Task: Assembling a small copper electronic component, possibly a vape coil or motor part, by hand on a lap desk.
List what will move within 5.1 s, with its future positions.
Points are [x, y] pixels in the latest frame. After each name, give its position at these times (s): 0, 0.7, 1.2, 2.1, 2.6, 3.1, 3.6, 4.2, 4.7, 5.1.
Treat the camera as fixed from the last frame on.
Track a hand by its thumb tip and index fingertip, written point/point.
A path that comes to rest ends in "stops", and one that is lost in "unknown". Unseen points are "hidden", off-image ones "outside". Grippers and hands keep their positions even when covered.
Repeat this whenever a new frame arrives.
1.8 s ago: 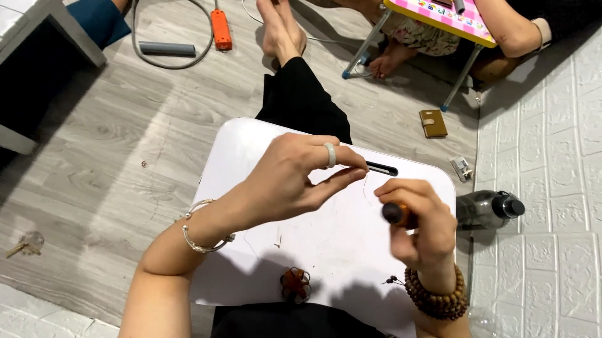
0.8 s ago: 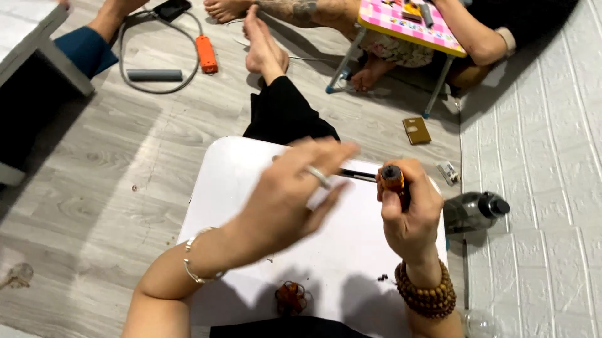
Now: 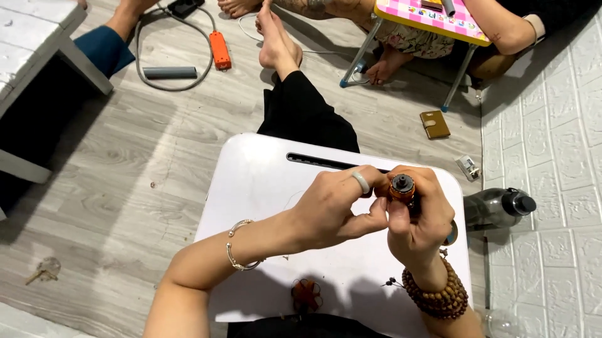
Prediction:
copper-wound cylindrical motor rotor: [402, 190] [408, 206] [408, 199] [401, 198] [408, 201] [400, 210] [389, 216] [386, 214] [374, 198] [368, 184]
left hand: [383, 206]/[385, 190] [371, 192]/[370, 187] [372, 199]/[380, 167] [374, 198]/[373, 192] [375, 206]/[373, 201] [372, 206]/[372, 200] [363, 212]/[375, 172] [374, 226]/[384, 195] [373, 206]/[380, 189] [368, 193]/[374, 181]
right hand: [394, 197]/[396, 176] [406, 212]/[395, 196] [407, 207]/[395, 187] [383, 216]/[394, 164] [392, 218]/[409, 189] [409, 225]/[390, 191] [365, 219]/[382, 190] [361, 221]/[403, 209] [367, 197]/[384, 195] [369, 183]/[380, 189]

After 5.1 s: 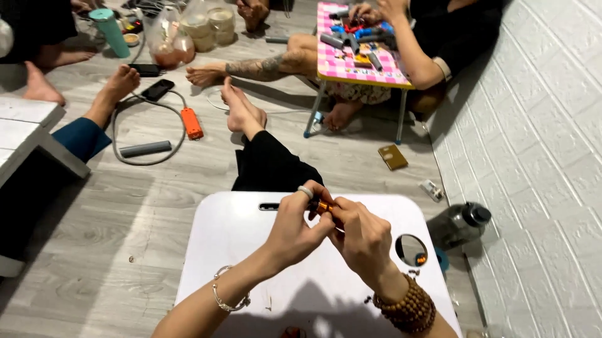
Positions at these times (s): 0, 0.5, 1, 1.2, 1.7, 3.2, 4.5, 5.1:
copper-wound cylindrical motor rotor: [325, 208] [328, 209] [340, 222] [338, 223] [332, 220] [341, 228] [354, 214] [319, 214]
thin copper wire strand: hidden hidden [328, 195] [331, 198] [328, 199] hidden [325, 217] [291, 235]
left hand: [328, 216]/[330, 205] [335, 212]/[333, 201] [334, 236]/[332, 213] [334, 237]/[332, 217] [332, 231]/[329, 217] [331, 232]/[338, 214] [329, 225]/[333, 199] [270, 267]/[269, 258]
right hand: [325, 206]/[334, 210] [328, 205]/[339, 208] [340, 222]/[355, 222] [336, 220]/[351, 227] [333, 221]/[344, 224] [340, 218]/[341, 214] [342, 234]/[348, 205] [316, 222]/[320, 208]

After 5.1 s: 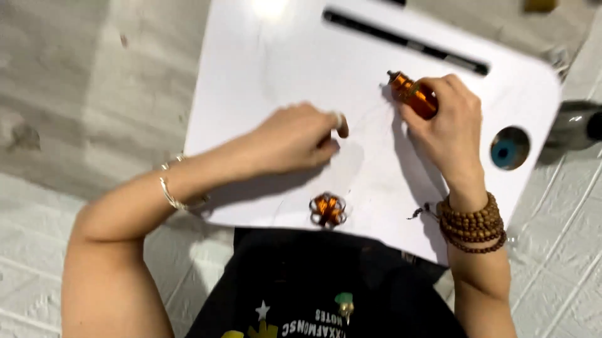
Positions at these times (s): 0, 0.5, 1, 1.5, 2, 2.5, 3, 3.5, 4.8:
copper-wound cylindrical motor rotor: [414, 96] [410, 124] [410, 124] [402, 128] [399, 137] [408, 138] [433, 132] [441, 140] [424, 147]
thin copper wire strand: [405, 136] [353, 134] [353, 134] [363, 126] [371, 120] [383, 123] [393, 133] [371, 106] [287, 133]
left hand: [332, 149]/[331, 137] [299, 139]/[313, 112] [292, 203]/[292, 203] [367, 140]/[366, 115] [363, 109]/[356, 113] [368, 121]/[371, 120] [362, 145]/[361, 148] [335, 87]/[327, 90] [398, 146]/[413, 131]
right hand: [403, 104]/[419, 87] [402, 188]/[393, 172] [381, 227]/[371, 204] [399, 144]/[420, 115] [391, 147]/[404, 131] [399, 148]/[412, 130] [421, 138]/[438, 124] [427, 145]/[440, 126] [414, 157]/[425, 136]

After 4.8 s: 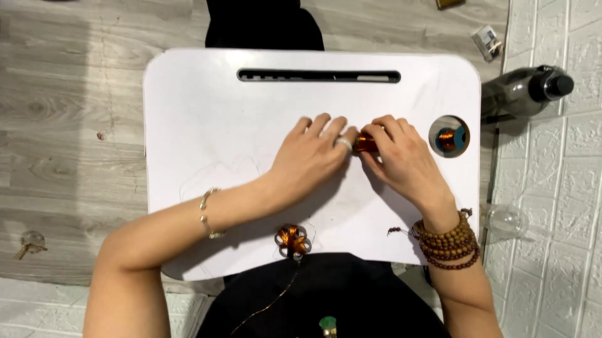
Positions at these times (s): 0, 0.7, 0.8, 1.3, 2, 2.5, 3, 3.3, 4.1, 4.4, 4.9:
copper-wound cylindrical motor rotor: [367, 142] [374, 139] [374, 139] [367, 143] [361, 146] [366, 145] [360, 146] [358, 145] [364, 142] [362, 142] [363, 118]
thin copper wire strand: [226, 169] [304, 118] [295, 115] [310, 132] [319, 141] [286, 120] [337, 201] [341, 204] [286, 118] [307, 126] hidden
left hand: [341, 148]/[350, 130] [271, 107]/[262, 110] [248, 87]/[238, 94] [272, 109]/[280, 92] [308, 141]/[305, 141] [200, 62]/[203, 75] [332, 134]/[334, 114] [337, 159]/[322, 134] [242, 98]/[239, 103] [254, 124]/[283, 78] [351, 127]/[336, 110]
right hand: [365, 152]/[368, 129] [375, 146]/[381, 129] [379, 148]/[381, 129] [373, 152]/[373, 131] [365, 155]/[369, 135] [370, 153]/[373, 134] [362, 155]/[367, 134] [361, 154]/[366, 134] [368, 150]/[372, 132] [362, 152]/[366, 126] [359, 133]/[367, 107]

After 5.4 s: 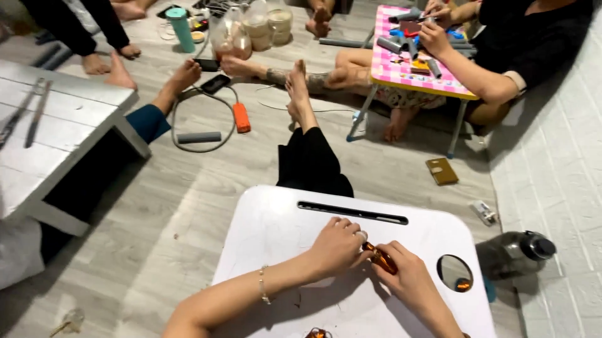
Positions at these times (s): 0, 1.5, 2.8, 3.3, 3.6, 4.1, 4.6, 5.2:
copper-wound cylindrical motor rotor: [380, 257] [446, 226] [407, 239] [404, 250] [458, 284] [451, 302] [453, 245] [413, 265]
thin copper wire strand: hidden [376, 279] [277, 255] [253, 271] [266, 266] [258, 273] [255, 270] [269, 265]
left hand: [370, 253]/[359, 241] [338, 204]/[320, 202] [381, 235]/[390, 209] [386, 240]/[394, 233] [396, 253]/[401, 238] [405, 270]/[411, 265] [386, 237]/[385, 235] [395, 257]/[402, 246]
right hand: [374, 266]/[374, 251] [424, 226]/[441, 208] [396, 254]/[404, 216] [403, 266]/[392, 223] [414, 265]/[433, 247] [422, 270]/[426, 264] [425, 256]/[426, 234] [412, 284]/[397, 220]

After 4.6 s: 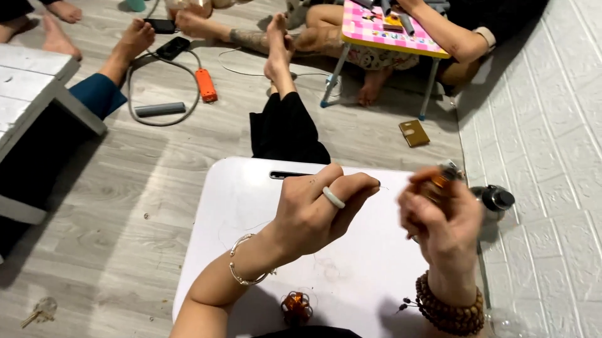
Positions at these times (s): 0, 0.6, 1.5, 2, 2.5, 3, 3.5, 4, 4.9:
copper-wound cylindrical motor rotor: [440, 185] [400, 209] [399, 208] [398, 208] [398, 207] [397, 209] [402, 209] stops
thin copper wire strand: [230, 230] [244, 223] [247, 229] [244, 234] [243, 234] [252, 227] [255, 230] [256, 226] [252, 226]
left hand: [371, 182]/[370, 179] [381, 202]/[389, 189] [381, 209]/[387, 196] [379, 208]/[386, 197] [374, 208]/[388, 199] [387, 208]/[388, 200] [392, 207]/[387, 208] [393, 209]/[385, 209] [389, 213]/[384, 211]
right hand: [412, 199]/[412, 177] [399, 227]/[382, 164] [392, 226]/[389, 163] [393, 230]/[386, 164] [391, 232]/[385, 165] [398, 229]/[384, 168] [410, 221]/[384, 177] [408, 218]/[386, 181] [409, 218]/[385, 194]

